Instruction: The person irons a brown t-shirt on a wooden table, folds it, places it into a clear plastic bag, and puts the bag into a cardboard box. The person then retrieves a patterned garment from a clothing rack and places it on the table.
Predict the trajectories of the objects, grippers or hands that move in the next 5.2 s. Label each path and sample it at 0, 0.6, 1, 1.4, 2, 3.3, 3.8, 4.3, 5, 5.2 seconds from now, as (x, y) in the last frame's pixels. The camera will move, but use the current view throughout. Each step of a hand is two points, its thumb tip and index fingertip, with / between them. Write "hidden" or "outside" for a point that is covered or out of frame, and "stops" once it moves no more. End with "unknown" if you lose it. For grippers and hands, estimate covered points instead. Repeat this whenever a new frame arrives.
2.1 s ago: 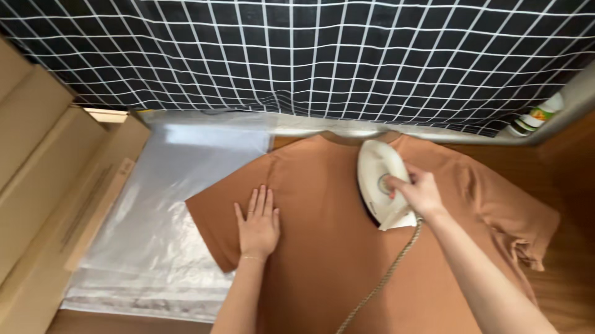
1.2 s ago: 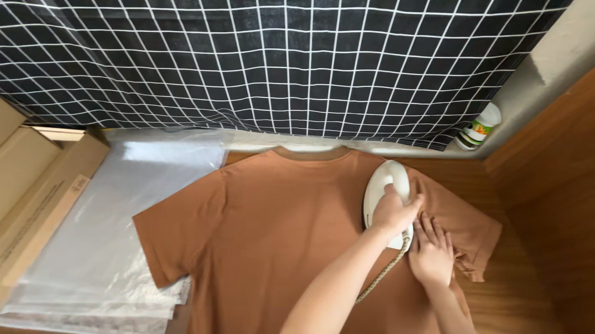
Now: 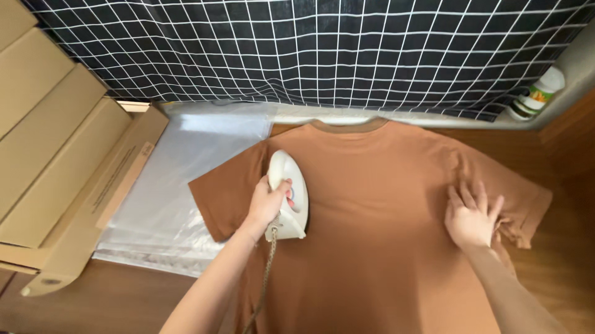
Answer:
white corded clothes iron: (287, 196) (338, 296) (468, 324) (560, 248) (480, 197) (506, 201) (472, 176) (456, 231) (300, 255) (273, 254)
left hand: (294, 182)/(287, 183) (368, 306)/(356, 275) outside outside (432, 198)/(428, 179) (540, 178)/(514, 175) (508, 158)/(477, 160) (482, 221)/(468, 222) (257, 244)/(265, 232) (260, 244)/(259, 223)
right hand: (451, 204)/(451, 188) (352, 282)/(351, 303) outside/(480, 332) (580, 247)/(577, 253) (494, 186)/(484, 187) (564, 185)/(538, 186) (527, 206)/(522, 197) (521, 194)/(516, 205) (295, 238)/(300, 256) (271, 230)/(273, 243)

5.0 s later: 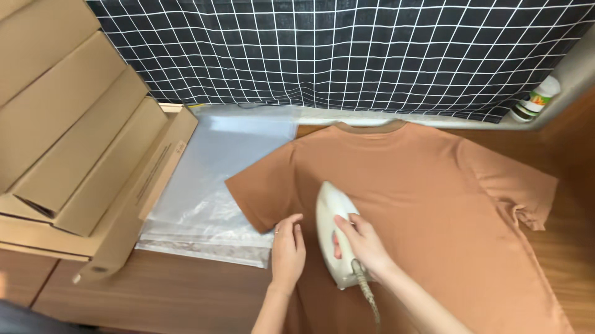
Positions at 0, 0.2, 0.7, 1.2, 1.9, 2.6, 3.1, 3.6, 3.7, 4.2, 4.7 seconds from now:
white corded clothes iron: (338, 235) (309, 237) (381, 231) (512, 253) (513, 253) (364, 238) (319, 239) (311, 234) (314, 249) (332, 294) (520, 316)
left hand: (295, 227)/(301, 217) (290, 232)/(288, 213) (284, 240)/(289, 216) (279, 243)/(287, 218) (561, 246)/(520, 222) (370, 220)/(342, 200) (287, 279)/(281, 277) (287, 288)/(284, 286) (282, 287)/(281, 282) (283, 302)/(286, 267) (280, 302)/(285, 270)
right hand: (336, 217)/(340, 234) (309, 213)/(310, 225) (390, 206)/(388, 227) (537, 227)/(533, 249) (528, 281)/(527, 256) (542, 276)/(530, 253) (523, 247)/(522, 234) (305, 219)/(308, 218) (304, 231)/(312, 234) (328, 287)/(339, 272) (534, 306)/(538, 318)

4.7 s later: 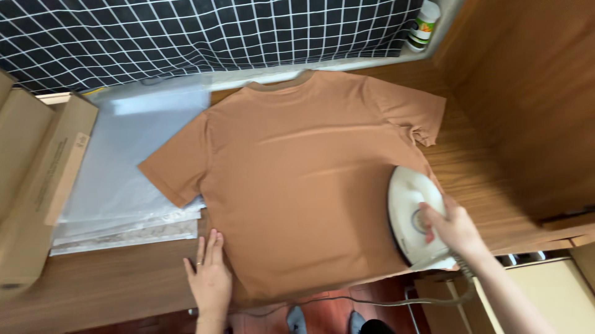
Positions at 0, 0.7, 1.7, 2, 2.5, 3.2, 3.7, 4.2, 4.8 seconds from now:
white corded clothes iron: (417, 218) (438, 217) (257, 258) (261, 250) (149, 253) (128, 255) (113, 287) stops
brown t-shirt: (311, 178) (311, 178) (311, 178) (311, 178) (311, 178) (311, 178) (311, 178) (323, 166) (335, 145)
left hand: (222, 267)/(220, 236) (497, 206)/(477, 215) (256, 254)/(261, 270) (253, 244)/(251, 245) (130, 288)/(127, 281) (124, 290)/(91, 311) (272, 238)/(260, 217) (273, 193)/(263, 175) (277, 137)/(268, 123)
right hand: (423, 207)/(427, 215) (467, 238)/(462, 226) (471, 235)/(454, 215) (466, 233)/(450, 214) (440, 235)/(438, 218) (426, 241)/(429, 226) (400, 215)/(401, 196) (393, 173)/(392, 158) (388, 127)/(389, 116)

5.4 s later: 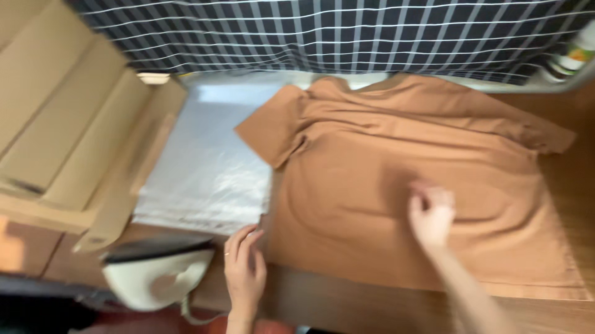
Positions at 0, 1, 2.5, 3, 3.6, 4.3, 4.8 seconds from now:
white corded clothes iron: (158, 272) (232, 264) (574, 270) (530, 251) (460, 237) (319, 230) (290, 238)
left hand: (252, 248)/(260, 233) (162, 283)/(165, 264) (280, 236)/(290, 208) (529, 233)/(523, 228) (523, 234)/(480, 221) (334, 222)/(331, 230) (299, 233)/(297, 239)
right hand: (419, 196)/(412, 186) (193, 270)/(200, 281) outside (591, 227)/(573, 233) (565, 269)/(564, 252) stops

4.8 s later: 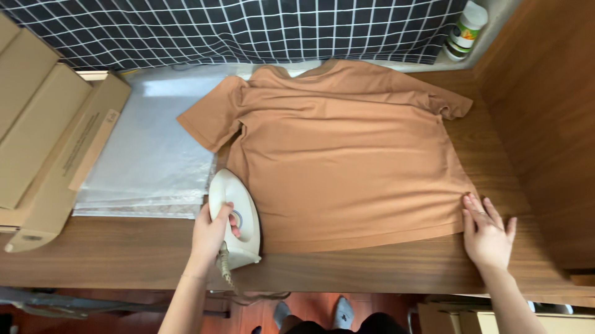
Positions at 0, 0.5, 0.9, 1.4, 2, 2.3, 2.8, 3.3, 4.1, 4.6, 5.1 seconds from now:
white corded clothes iron: (235, 219) (183, 220) (88, 222) (92, 213) (86, 227) stops
brown t-shirt: (344, 156) (344, 156) (344, 156) (344, 156) (348, 167) (377, 171) (391, 179) (408, 180) (395, 237) (365, 278) outside
left hand: (231, 204)/(229, 210) (174, 222)/(172, 230) (90, 240)/(89, 245) (92, 232)/(87, 237) (104, 228)/(83, 247) (202, 191)/(188, 183) (267, 155)/(251, 150) (337, 213)/(333, 207) (291, 195)/(308, 191) (215, 270)/(221, 251) outside
right hand: (466, 214)/(464, 198) (369, 192)/(367, 189) (275, 184)/(271, 179) (252, 186)/(265, 159) (308, 208)/(307, 197) (368, 220)/(365, 222) (427, 231)/(428, 241) (321, 175)/(332, 159) outside outside outside

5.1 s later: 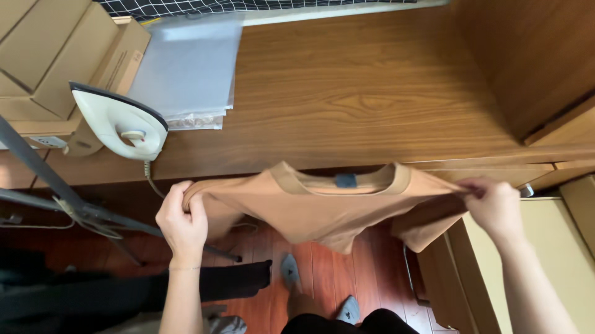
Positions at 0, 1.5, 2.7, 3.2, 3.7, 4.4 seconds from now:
brown t-shirt: (335, 212) (323, 98) (321, 80) (320, 64) (336, 103) (319, 79)
left hand: (194, 194)/(194, 186) (245, 52)/(242, 48) (229, 61)/(214, 71) (201, 46)/(202, 52) (284, 43)/(272, 47) (269, 68)/(260, 54)
right hand: (469, 196)/(458, 185) (427, 34)/(426, 32) (396, 33)/(409, 41) unknown

